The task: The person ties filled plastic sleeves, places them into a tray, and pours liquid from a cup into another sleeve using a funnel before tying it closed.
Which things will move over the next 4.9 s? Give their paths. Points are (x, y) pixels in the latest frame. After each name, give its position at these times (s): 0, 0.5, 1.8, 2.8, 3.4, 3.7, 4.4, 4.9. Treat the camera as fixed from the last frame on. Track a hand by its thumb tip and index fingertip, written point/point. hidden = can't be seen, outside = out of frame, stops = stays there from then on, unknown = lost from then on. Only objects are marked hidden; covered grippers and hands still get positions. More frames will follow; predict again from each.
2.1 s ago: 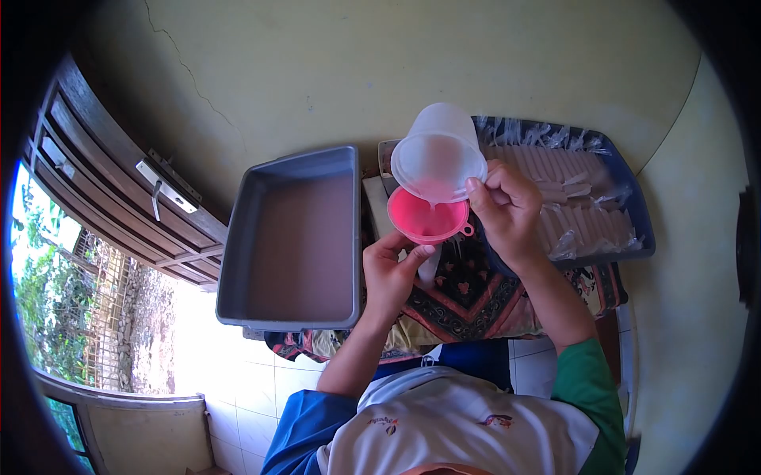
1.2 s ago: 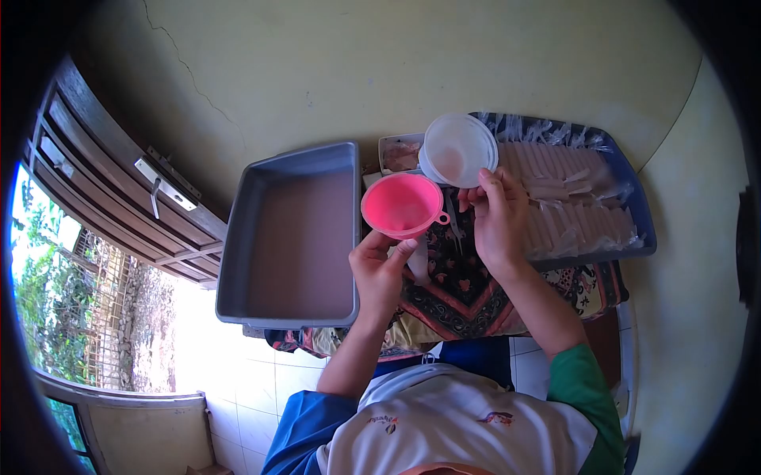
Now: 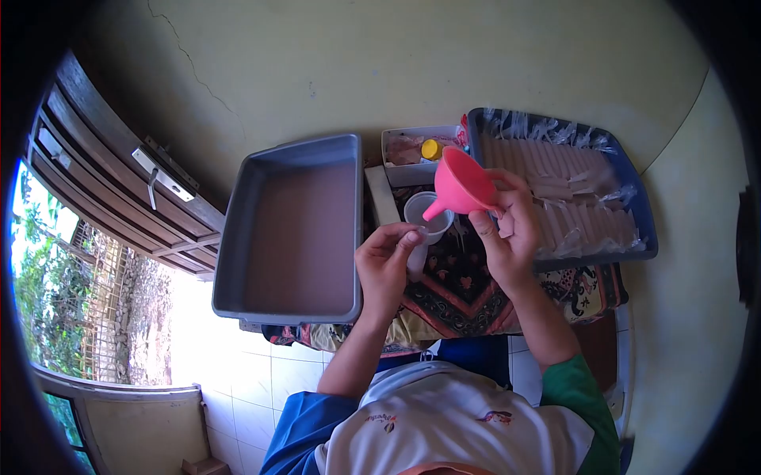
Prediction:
pink funnel: (460, 185) (428, 212) stops
filled plastic sleeve: (417, 254) (419, 253) (465, 240) (465, 267) (466, 267) (463, 265) (458, 257) (474, 275)
left hand: (416, 235)/(414, 225) (417, 234)/(416, 230) (446, 230)/(457, 225) (456, 253)/(466, 259) (457, 255)/(468, 262) (453, 251)/(465, 256) (447, 250)/(461, 257) (451, 254)/(465, 245)
right hand: (471, 214)/(484, 198) (439, 235)/(439, 209) (469, 188)/(469, 189) (454, 217)/(457, 213) (454, 220)/(455, 216) (454, 218)/(455, 215) (458, 216)/(462, 215) (474, 225)/(476, 219)

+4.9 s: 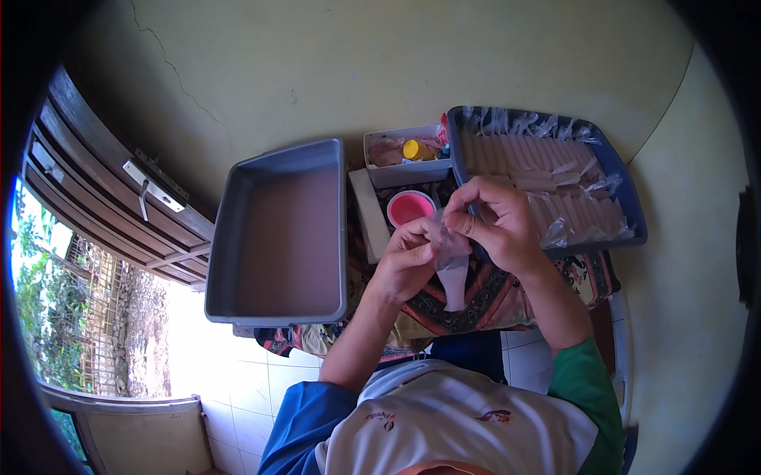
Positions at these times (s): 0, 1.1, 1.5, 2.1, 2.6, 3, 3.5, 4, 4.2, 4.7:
filled plastic sleeve: (452, 267) (443, 265) (424, 249) (419, 243) (425, 265) (430, 260) (426, 272) stops
left hand: (428, 247)/(442, 238) (448, 269)/(456, 265) (426, 242)/(432, 250) (428, 241)/(429, 237) (432, 256)/(433, 257) (433, 264)/(437, 259) (436, 263)/(435, 266) (425, 272)/(427, 265) (426, 278)/(426, 270) (429, 279)/(427, 271)
right hand: (448, 217)/(450, 211) (461, 208)/(467, 205) (464, 221)/(453, 203) (436, 244)/(429, 228) (443, 255)/(440, 248) (450, 253)/(449, 248) (442, 249)/(451, 246) (447, 251)/(463, 262) (448, 250)/(465, 269) (448, 246)/(439, 263)

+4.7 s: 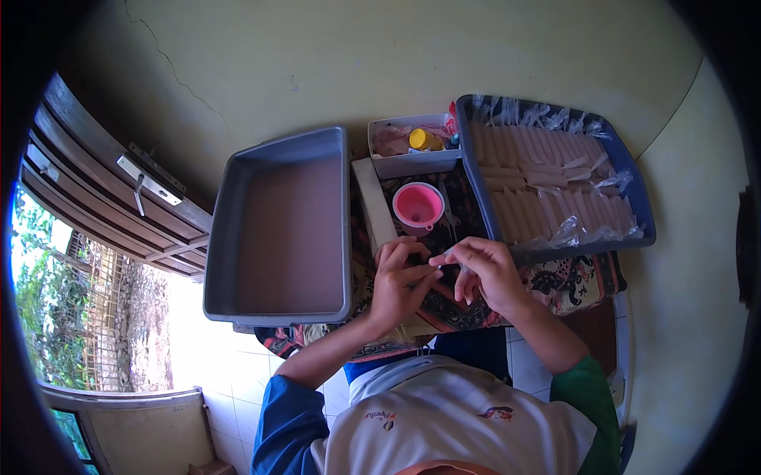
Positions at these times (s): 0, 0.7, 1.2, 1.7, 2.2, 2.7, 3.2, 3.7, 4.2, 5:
left hand: (437, 278)/(435, 269) (417, 274)/(416, 264) (435, 284)/(434, 275) (433, 285)/(432, 278) (430, 284)/(427, 272) (430, 285)/(427, 277) (434, 275)/(431, 269) (435, 277)/(431, 269) (438, 266)/(439, 265) (425, 269)/(428, 265)
right hand: (459, 245)/(449, 262) (451, 279)/(454, 296) (468, 255)/(453, 264) (437, 269)/(446, 268) (428, 270)/(434, 271) (434, 288)/(438, 284) (440, 271)/(444, 267) (440, 276)/(448, 268) (443, 268)/(453, 266) (439, 294)/(440, 294)

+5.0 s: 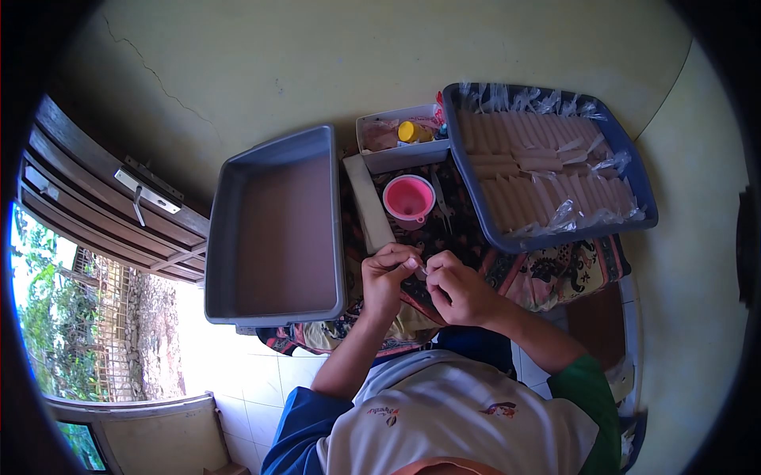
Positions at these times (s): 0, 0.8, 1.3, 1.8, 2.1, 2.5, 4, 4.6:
filled plastic sleeve: (420, 271) (429, 266) (420, 279) (428, 269) (428, 266) (426, 269) (420, 275) (440, 236)
left hand: (417, 261)/(419, 257) (434, 272)/(430, 258) (409, 261)/(417, 258) (423, 265)/(425, 260) (428, 268)/(429, 262) (426, 268)/(427, 261) (424, 252)/(425, 230) (428, 251)/(432, 240)
right hand: (431, 286)/(432, 286) (435, 272)/(436, 264) (419, 295)/(430, 285) (435, 275)/(442, 264) (432, 270)/(435, 260) (430, 272)/(431, 263) (431, 268)/(434, 263) (475, 235)/(483, 216)

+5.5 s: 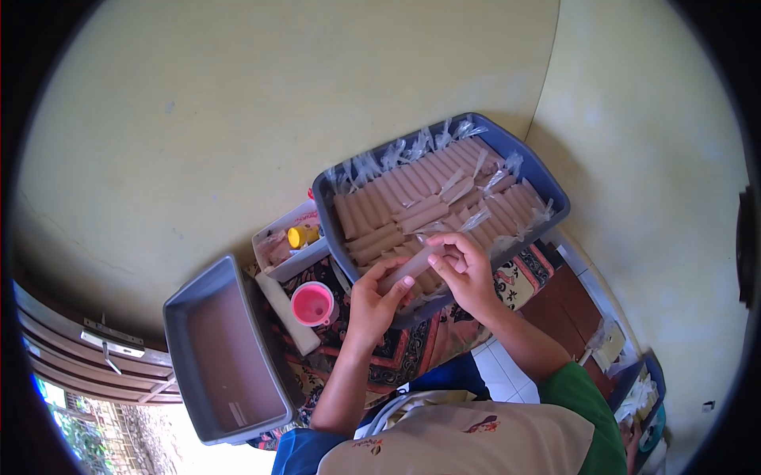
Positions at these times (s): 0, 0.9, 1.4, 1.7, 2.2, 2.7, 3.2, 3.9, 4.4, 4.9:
filled plastic sleeve: (410, 267) (472, 183) (479, 187) (473, 192) (468, 198) stops
left hand: (412, 278)/(408, 261) (451, 195)/(450, 185) (448, 211)/(451, 201) (446, 212)/(450, 205) (455, 207)/(453, 199) (457, 206)/(456, 196) (447, 201)/(445, 186) (367, 281)/(362, 268) (318, 341)/(306, 326) (316, 360)/(305, 344)
right hand: (432, 257)/(433, 242) (486, 161)/(482, 158) (494, 171)/(488, 167) (488, 180)/(486, 175) (483, 195)/(480, 180) (483, 191)/(468, 174) (479, 183)/(473, 176) (406, 241)/(408, 231) (337, 317)/(336, 307) (317, 353)/(311, 347)

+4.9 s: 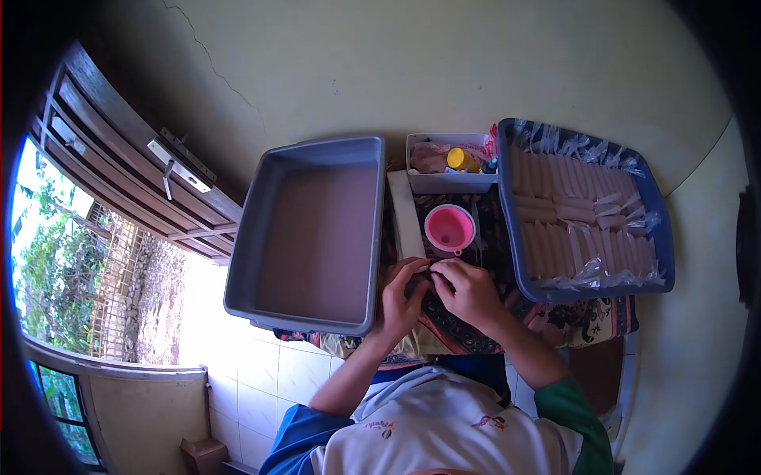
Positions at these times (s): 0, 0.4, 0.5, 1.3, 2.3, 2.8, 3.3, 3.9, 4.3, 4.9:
pink funnel: (449, 229) (449, 229) (449, 229) (449, 229) (449, 229) (449, 229) (449, 229) (449, 229) (448, 227) (482, 210)
empty clear plastic sleeve: hidden hidden hidden (408, 228) (411, 238) (420, 256) (463, 283) (437, 293) stops
left hand: (427, 285)/(428, 263) (416, 295)/(409, 266) (417, 295)/(409, 267) (418, 285)/(415, 263) (420, 266)/(415, 236) (425, 269)/(417, 238) (430, 266)/(433, 249) (435, 270)/(434, 270) (437, 277)/(435, 274) (439, 263)/(438, 260)
right hand: (436, 279)/(435, 270) (429, 277)/(423, 263) (429, 274)/(422, 260) (425, 260)/(426, 257) (425, 268)/(426, 262) (438, 285)/(439, 278) (485, 269)/(479, 266) (461, 252)/(460, 236) (455, 249)/(455, 241) (495, 238)/(497, 230)

